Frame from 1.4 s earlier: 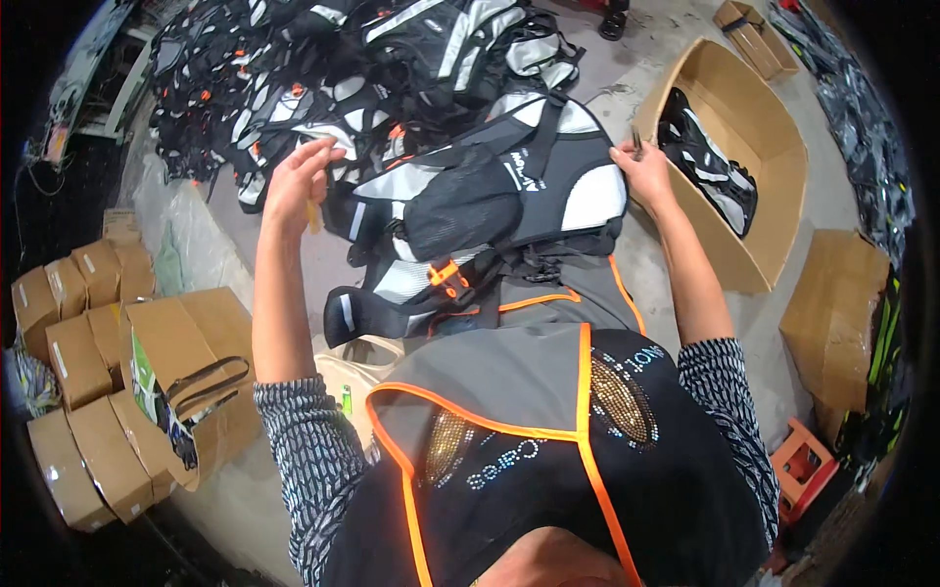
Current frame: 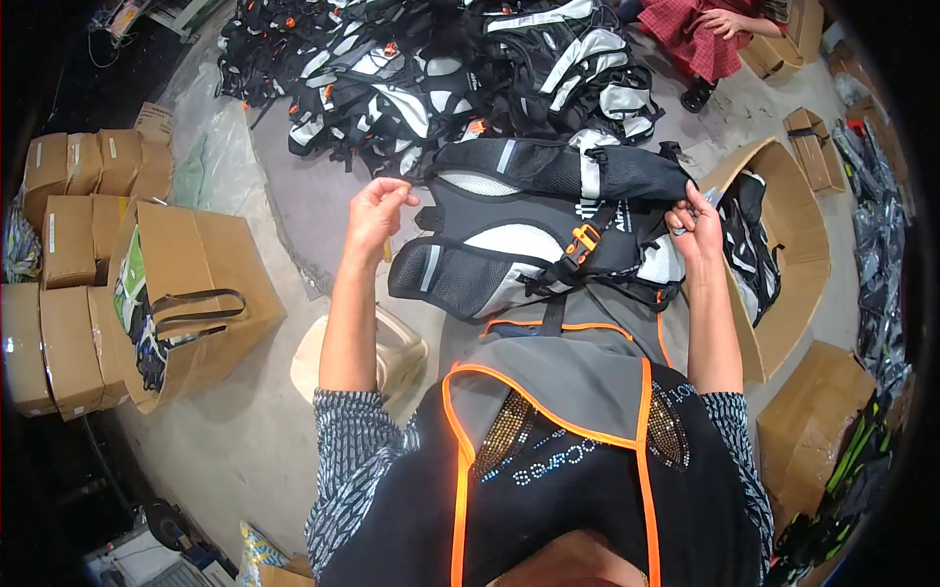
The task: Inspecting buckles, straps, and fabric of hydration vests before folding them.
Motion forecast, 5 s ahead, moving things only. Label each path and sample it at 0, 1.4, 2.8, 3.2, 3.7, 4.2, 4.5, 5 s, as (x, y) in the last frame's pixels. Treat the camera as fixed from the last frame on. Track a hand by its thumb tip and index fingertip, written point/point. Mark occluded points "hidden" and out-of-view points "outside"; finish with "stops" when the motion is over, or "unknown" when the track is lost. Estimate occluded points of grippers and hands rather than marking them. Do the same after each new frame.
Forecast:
black and white hydration vest with orange buckle: (543, 227) (546, 225) (533, 208) (531, 207) (528, 211) stops
small yellow stick tool: (386, 249) (385, 277) (387, 279) (390, 278) (400, 278) hidden hidden hidden
small dark thread snips: (684, 223) (570, 277) (632, 170) (645, 181) (649, 179) (645, 182) (634, 192) (633, 195)
left hand: (401, 189)/(407, 187) (409, 223)/(412, 234) (403, 220)/(415, 238) (403, 214)/(418, 236) (409, 214)/(425, 232) (421, 256)/(421, 243) (419, 269)/(423, 248) (415, 270)/(421, 249)
right hand: (693, 185)/(688, 190) (570, 280)/(568, 273) (616, 175)/(627, 171) (627, 185)/(637, 182) (633, 181)/(642, 178) (630, 182)/(639, 179) (620, 191)/(629, 187) (618, 196)/(626, 190)

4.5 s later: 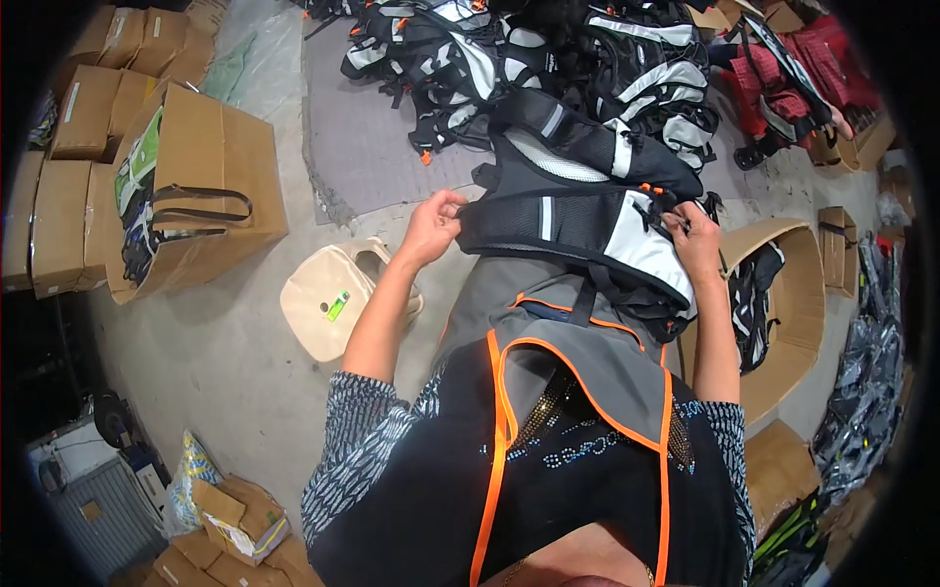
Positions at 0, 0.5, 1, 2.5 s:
black and white hydration vest with orange buckle: (580, 205) (579, 200) (585, 208) (606, 215)
left hand: (456, 226)/(466, 207) (451, 227)/(463, 207) (452, 217)/(461, 207) (606, 233)/(602, 205)

